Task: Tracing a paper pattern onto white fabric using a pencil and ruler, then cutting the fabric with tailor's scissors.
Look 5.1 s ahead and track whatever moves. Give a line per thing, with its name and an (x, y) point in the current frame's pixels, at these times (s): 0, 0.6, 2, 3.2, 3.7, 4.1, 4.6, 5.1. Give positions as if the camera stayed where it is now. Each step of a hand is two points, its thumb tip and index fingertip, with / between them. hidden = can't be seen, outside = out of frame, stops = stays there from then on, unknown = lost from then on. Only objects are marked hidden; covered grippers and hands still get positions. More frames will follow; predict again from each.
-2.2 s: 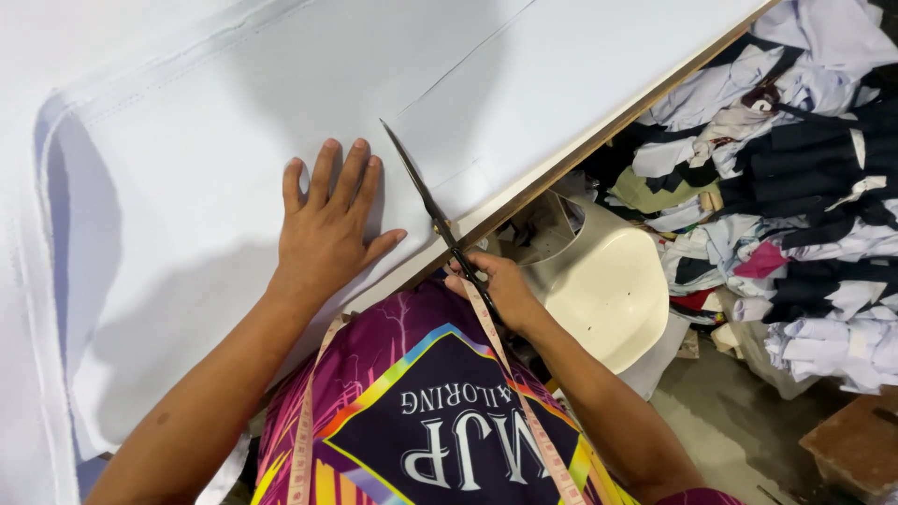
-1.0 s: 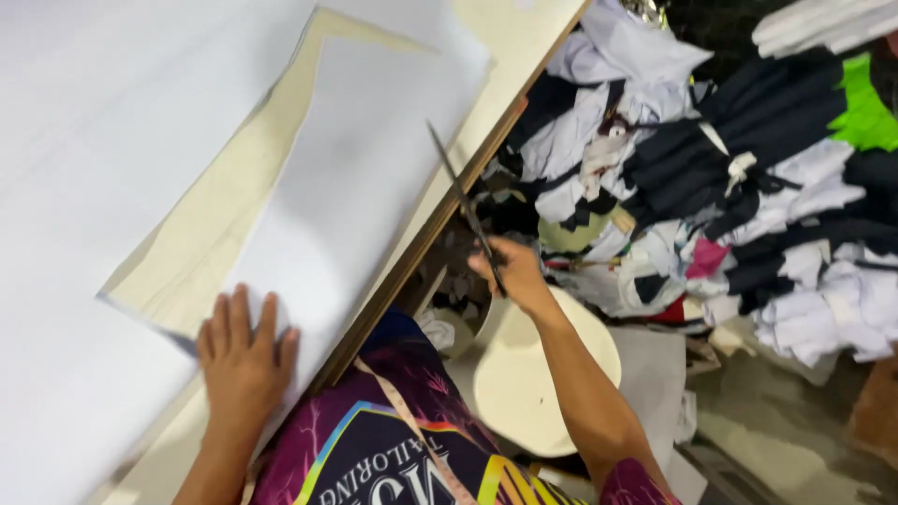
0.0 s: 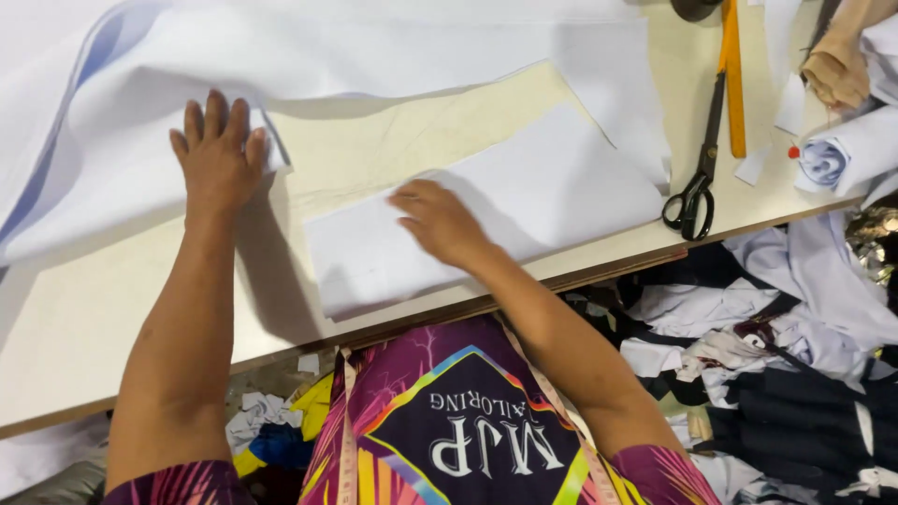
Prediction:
orange ruler: (735, 84) (735, 84) (735, 84) (729, 53) (630, 118) (428, 210) (475, 200) (479, 191)
yellow pencil: (724, 35) (724, 35) (724, 35) (724, 35) (724, 35) (724, 35) (718, 45) (776, 51)
cut white fabric panel: (484, 217) (464, 217) (327, 131) (437, 152) (446, 180) (389, 188) (366, 209) (364, 209)
large white fabric sheet: (210, 84) outside stops
left hand: (261, 138)/(242, 104) (258, 268)/(265, 255) outside (459, 206)/(458, 184) (545, 228)/(539, 202) (449, 215)/(431, 198) (475, 236)/(456, 204) (493, 237)/(475, 184)
right hand: (406, 217)/(397, 198) (362, 227)/(360, 220) (464, 155)/(483, 163) (721, 114)/(735, 101) (668, 184)/(659, 174) (715, 77)/(714, 65) (724, 30)/(731, 19) (773, 61)/(765, 35)

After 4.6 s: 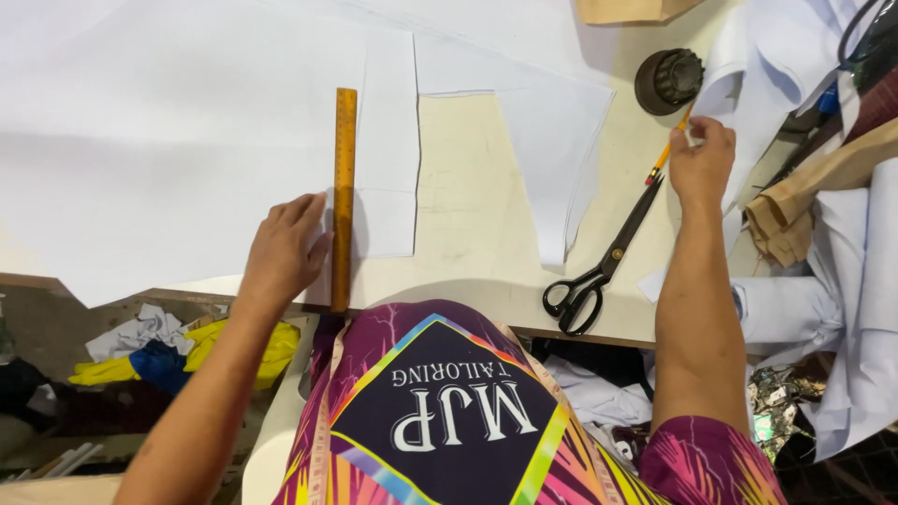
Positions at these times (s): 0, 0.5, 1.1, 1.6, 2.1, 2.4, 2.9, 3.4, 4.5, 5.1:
orange ruler: (344, 199) (351, 192) (348, 189) (344, 189) (343, 190) (314, 181) (276, 166) (256, 178) (370, 180) (384, 176)
yellow pencil: (671, 143) (702, 171) (467, 225) (440, 211) (454, 186) (415, 233) (403, 244) (410, 243) (431, 301) (435, 265)
cut white fabric panel: (196, 161) (196, 161) (203, 161) (192, 159) (192, 159) (177, 157) (183, 169) (227, 181) (238, 179) (239, 165)
left hand: (331, 236)/(323, 195) (353, 245)/(353, 183) (355, 240)/(353, 180) (351, 240)/(352, 181) (358, 237)/(352, 179) (335, 229)/(331, 172) (277, 186)/(276, 144) (244, 179)/(236, 166) (316, 198)/(378, 174) (326, 197)/(387, 175)
right hand: (682, 130)/(694, 122) (699, 180)/(701, 150) (455, 216)/(450, 206) (412, 197)/(406, 190) (461, 179)/(443, 168) (400, 238)/(394, 213) (384, 249)/(383, 226) (399, 246)/(396, 230) (430, 284)/(423, 280) (417, 234)/(405, 251)

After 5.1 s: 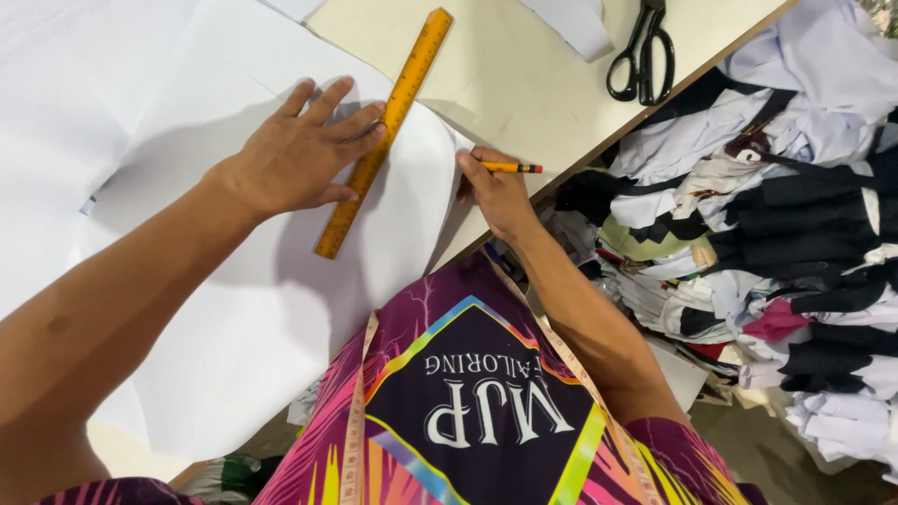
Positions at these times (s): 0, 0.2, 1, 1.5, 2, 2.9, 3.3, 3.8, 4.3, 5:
orange ruler: (383, 133) (383, 135) (379, 151) (332, 128) outside outside stops
yellow pencil: (500, 167) (499, 153) (443, 140) (445, 144) (592, 94) (674, 1) (676, 51) outside outside outside
cut white fabric panel: (274, 245) (270, 246) (245, 259) (271, 236) (422, 174) (419, 191) (410, 219) (390, 264) (377, 247) (407, 211)
left hand: (354, 199)/(381, 129) (351, 201)/(381, 130) (355, 197)/(333, 180) (325, 207)/(312, 189) (416, 78)/(405, 52) (341, 308)/(288, 296) (329, 318)/(315, 306) (202, 336)/(199, 336) (201, 328)/(192, 330) (276, 312)/(245, 297)
right hand: (459, 155)/(463, 179) (467, 137)/(464, 149) (438, 151)/(447, 122) (443, 152)/(454, 129) (577, 117)/(581, 110) (608, 41)/(601, 0) (638, 60)/(635, 56) outside (530, 6)/(526, 5) outside

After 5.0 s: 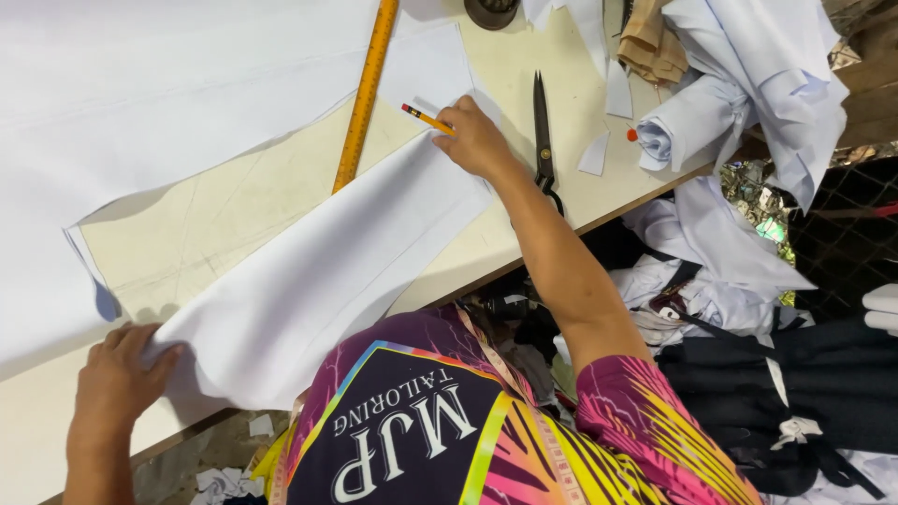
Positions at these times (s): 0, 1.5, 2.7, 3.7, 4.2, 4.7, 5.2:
black tailor's scissors: (544, 154) (544, 154) (544, 154) (497, 221) (197, 324) (113, 331) (90, 323)
yellow pencil: (432, 122) outside (515, 79) (535, 72) stops
cut white fabric panel: (323, 274) (827, 30) (675, 21) stops
large white fabric sheet: (140, 98) (140, 98) (140, 98) outside outside outside outside
white fabric offcut strip: hidden hidden hidden (241, 126) (138, 124) (95, 134) (91, 135)
right hand: (434, 138)/(439, 128) outside (508, 101)/(509, 81) (471, 277)/(489, 237) (197, 394)/(218, 324) (90, 415)/(148, 328) (59, 412)/(132, 321)

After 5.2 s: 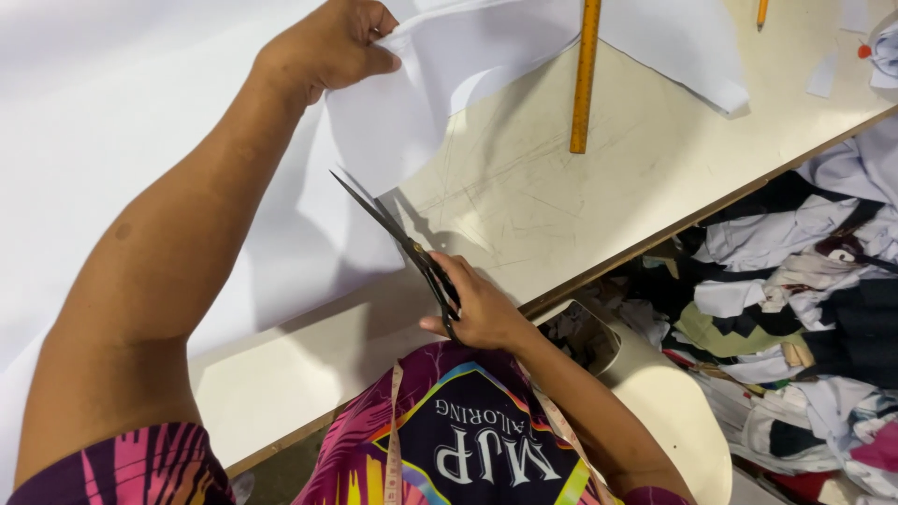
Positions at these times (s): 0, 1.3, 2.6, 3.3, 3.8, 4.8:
black tailor's scissors: (414, 250) (374, 200) (658, 239) (751, 204) (819, 142) (787, 52)
orange ruler: (586, 56) (586, 56) (586, 56) (586, 56) (614, 2) (560, 179)
large white fabric sheet: (140, 119) (160, 96) (424, 33) stops
white fabric offcut strip: (442, 70) (458, 81) (631, 102) (645, 142) (660, 122) (633, 140)
left hand: (394, 64)/(393, 52) (400, 73)/(401, 65) (624, 206)/(626, 206) (665, 111)/(668, 76) (606, 35)/outside (615, 125)/(612, 127)
right hand: (418, 322)/(432, 251) (368, 272)/(381, 211) (644, 278)/(646, 259) (746, 255)/(741, 238) (805, 185)/(803, 169) (793, 85)/(768, 66)

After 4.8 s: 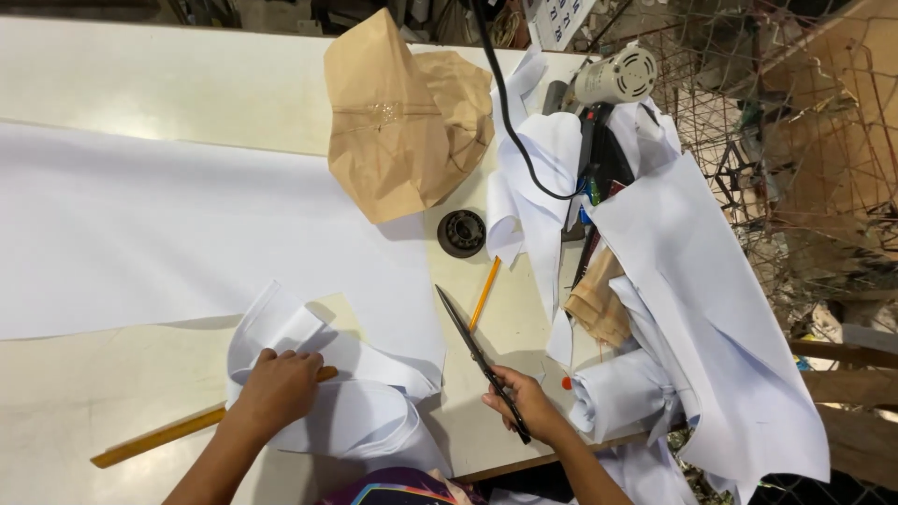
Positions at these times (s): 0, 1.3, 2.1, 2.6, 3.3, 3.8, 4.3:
black tailor's scissors: (484, 365) (346, 254) (297, 278) (395, 319) (262, 490) stops
orange ruler: (210, 417) (224, 420) (224, 420) (232, 448) (224, 457) (211, 424) (188, 411)
white fabric offcut strip: (337, 393) (320, 385) (318, 385) (332, 411) (331, 412) (436, 326) (575, 237)
left hand: (311, 375)/(316, 374) (394, 370)/(401, 341) (394, 371)/(401, 346) (261, 403)/(225, 384) (213, 494)/(190, 462) (168, 492)/(140, 489) (155, 488)/(143, 469)
right hand: (484, 396)/(488, 365) (493, 304)/(465, 276) (461, 307)/(438, 280) (495, 370)/(504, 318) (401, 416)/(429, 357) (482, 353)/(499, 344) (591, 282)/(615, 268)

